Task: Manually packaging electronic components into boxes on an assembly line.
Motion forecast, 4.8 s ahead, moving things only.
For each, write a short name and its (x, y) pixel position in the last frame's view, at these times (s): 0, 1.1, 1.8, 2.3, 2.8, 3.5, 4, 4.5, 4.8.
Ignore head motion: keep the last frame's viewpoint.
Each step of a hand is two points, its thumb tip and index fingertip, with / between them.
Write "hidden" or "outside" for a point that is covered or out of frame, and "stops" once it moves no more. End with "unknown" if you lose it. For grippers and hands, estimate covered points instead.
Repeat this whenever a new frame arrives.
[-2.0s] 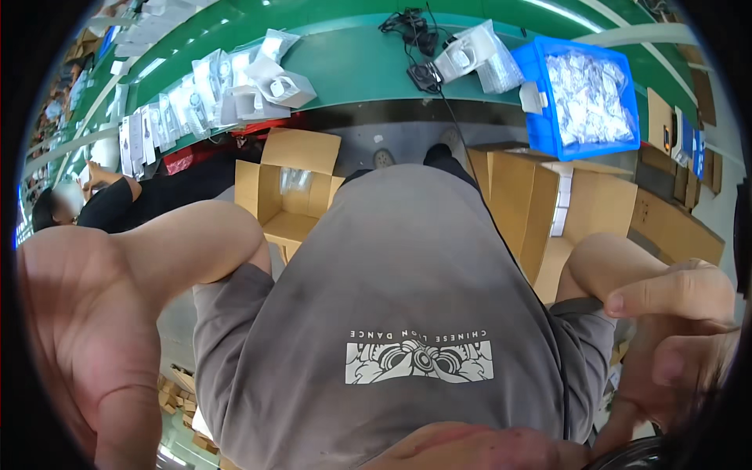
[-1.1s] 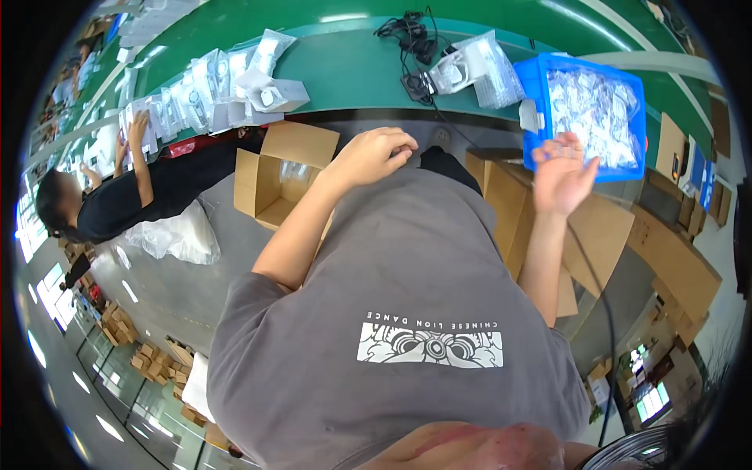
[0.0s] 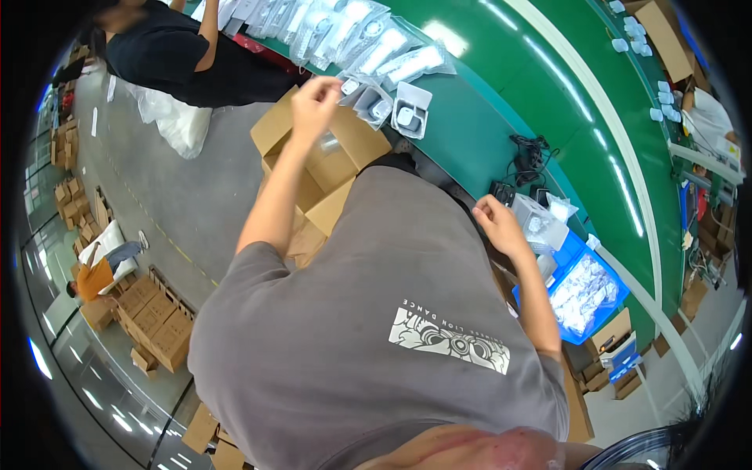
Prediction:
white product box: (410, 113) (470, 152) (490, 156) (512, 208) (525, 245) (530, 268) (511, 261) (510, 249) (512, 247)
white product box: (375, 107) (439, 135) (461, 137) stops
white product box: (350, 89) (405, 120) (432, 124) stops
small clear bag with white cable: hidden hidden hidden hidden hidden (566, 273) (529, 247) hidden hidden
left hand: (335, 90)/(340, 85) (408, 141)/(392, 109) (397, 188)/(393, 178) (511, 201)/(517, 168) (536, 228)/(539, 203) (549, 252)/(551, 236) (536, 221)/(527, 211) (532, 207)/(518, 190) (542, 211)/(526, 196)
right hand: (482, 208)/(485, 208) (452, 168)/(469, 140) (472, 179)/(507, 148) (500, 220)/(525, 199) (572, 277)/(576, 271) (574, 280)/(575, 274) (533, 254)/(527, 245) (532, 242)/(530, 232) (554, 245)/(552, 236)

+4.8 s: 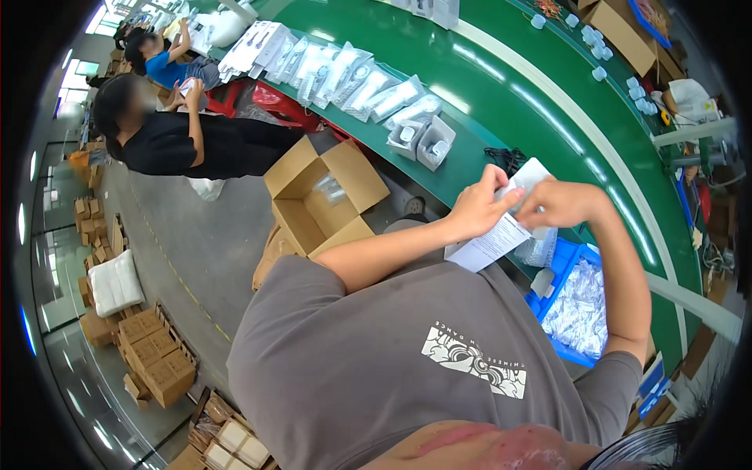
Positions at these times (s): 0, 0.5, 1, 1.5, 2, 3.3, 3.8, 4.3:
white product box: (491, 233) (491, 229) (485, 223) (496, 239) (490, 238) (468, 187) (473, 173) (473, 173)
white product box: (436, 143) (436, 143) (436, 143) (436, 143) (436, 143) (436, 143) (436, 143) (463, 178)
left hand: (512, 185)/(496, 179) (506, 189)/(495, 182) (488, 217)/(498, 190) (503, 245)/(512, 227) (507, 233)/(505, 213) (475, 180)/(464, 155) (397, 137)/(404, 119) (429, 178)/(432, 155)
right hand: (533, 218)/(530, 212) (515, 221)/(509, 215) (519, 218)/(518, 212) (557, 200)/(556, 193) (518, 213)/(515, 198) (521, 235)/(517, 228) (481, 193)/(502, 172) (452, 206)/(469, 175)

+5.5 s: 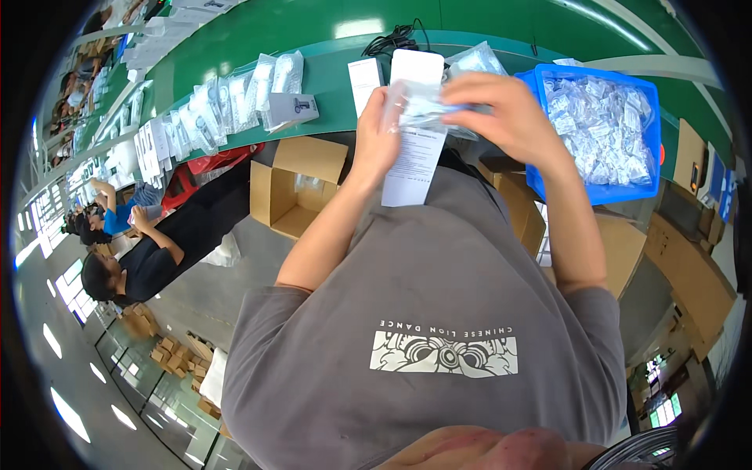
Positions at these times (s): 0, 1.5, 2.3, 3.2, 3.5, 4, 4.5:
white product box: (365, 82) (365, 82) (365, 82) (365, 82) (365, 82) (365, 92) (343, 86)
white product box: (415, 147) (372, 156) (358, 163) (359, 151) (380, 136) (597, 289) hidden
left hand: (401, 92)/(403, 99) (393, 161)/(387, 113) (394, 159)/(393, 122) (397, 154)/(374, 100) (406, 165)/(390, 95) (381, 83)/(341, 65) (346, 89)/(309, 72)
right hand: (452, 115)/(448, 104) (427, 97)/(423, 82) (393, 92)/(386, 84) (395, 142)/(389, 132) (403, 154)/(394, 131) (606, 304)/(618, 286) (575, 216)/(591, 216)

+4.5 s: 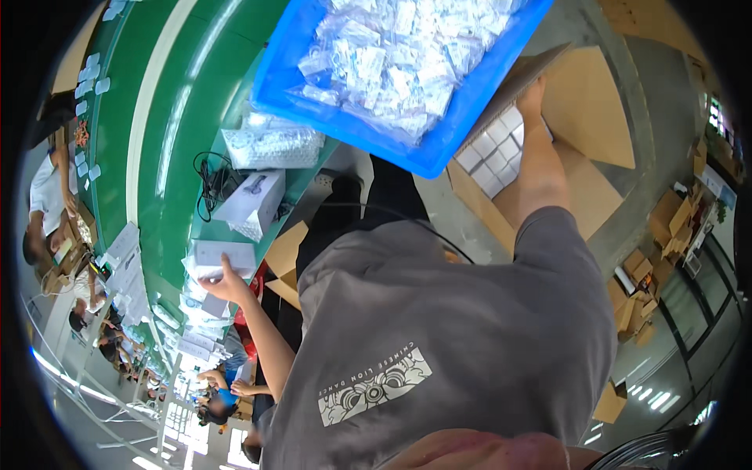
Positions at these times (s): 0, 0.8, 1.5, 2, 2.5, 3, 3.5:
white product box: (223, 260) (527, 132) (530, 87) hidden hidden hidden hidden
white product box: (251, 203) (251, 203) (251, 203) (254, 200) (281, 263) (284, 256) (295, 245)
small clear bag with white cable: hidden hidden hidden hidden hidden (376, 43) (209, 152)
left hand: (228, 253)/(205, 265) (277, 254)/(249, 224) (245, 308)/(228, 315) (253, 297)/(249, 295) (271, 281)/(242, 237) (257, 259)/(247, 238) (263, 244)/(259, 227)
right hand: (512, 85)/(526, 69) (538, 155)/(549, 118) (536, 107)/(553, 98) (241, 192)/(241, 168) (229, 253)/(228, 238) (377, 58)/(377, 41) (206, 150)/(179, 135)

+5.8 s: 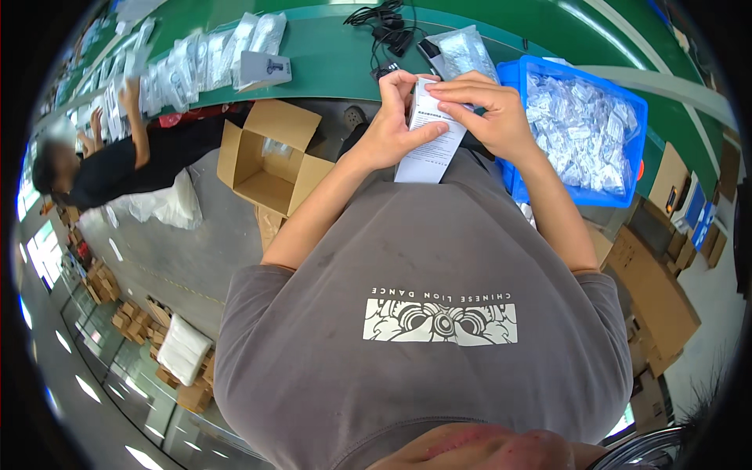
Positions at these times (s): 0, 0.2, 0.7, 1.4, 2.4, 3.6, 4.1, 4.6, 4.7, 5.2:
white product box: (263, 70) (263, 70) (263, 70) (263, 70) (263, 70) (332, 75) (351, 68) (370, 80) (367, 79) (361, 82)
white product box: (431, 135) (436, 134) (455, 148) (540, 251) hidden hidden hidden hidden hidden hidden
small clear bag with white cable: hidden hidden hidden hidden hidden hidden (546, 111) (366, 22) (370, 46) (397, 43)
left hand: (445, 126)/(421, 83) (442, 131)/(427, 78) (458, 143)/(463, 94) (472, 123)/(486, 103) (310, 107)/(304, 100) (318, 56)/(325, 31) (338, 48)/(341, 30) (371, 48)/(373, 30) (371, 50)/(374, 32) (370, 59)/(378, 35)
right hand: (445, 108)/(436, 94) (450, 121)/(441, 103) (473, 145)/(472, 127) (537, 264)/(556, 256) (517, 210)/(527, 214) (518, 58)/(521, 55) (532, 116)/(545, 117) (397, 12)/outside (388, 27)/(370, 22) (412, 38)/(396, 42)

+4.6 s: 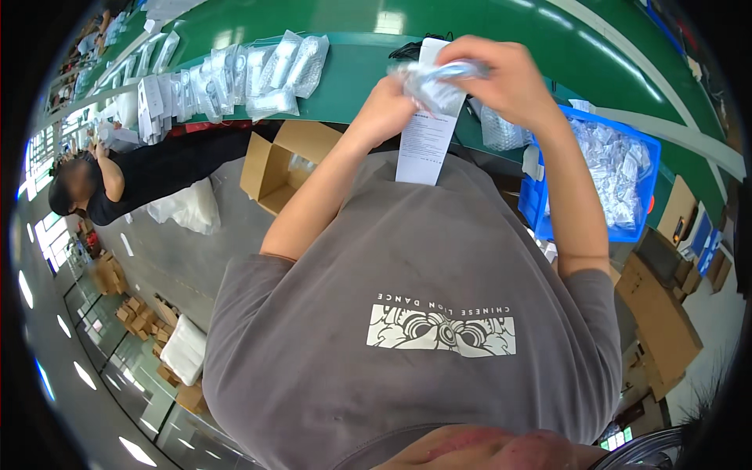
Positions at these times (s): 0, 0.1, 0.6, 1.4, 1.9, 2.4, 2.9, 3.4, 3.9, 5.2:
white product box: (427, 132) (424, 131) (421, 135) (410, 128) (407, 133) (400, 129) (395, 134) (387, 135) (373, 137) hidden
small clear bag with white cable: (435, 82) (434, 103) (454, 99) hidden hidden hidden hidden hidden hidden hidden
left hand: (429, 100)/(428, 77) (430, 102)/(430, 80) (431, 114)/(434, 86) (423, 125)/(409, 76) (411, 137)/(400, 85) (405, 141)/(414, 110) (406, 135)/(412, 109) (396, 125)/(385, 91) (383, 124)/(371, 94) (368, 146)/(372, 140)
right hand: (463, 76)/(457, 62) (451, 87)/(435, 79) (468, 96)/(453, 97) (430, 105)/(432, 102) (409, 138)/(423, 133) (434, 90)/(430, 82) (416, 80)/(411, 70) (397, 112)/(385, 101) (387, 108)/(378, 100) (521, 248)/(529, 253)

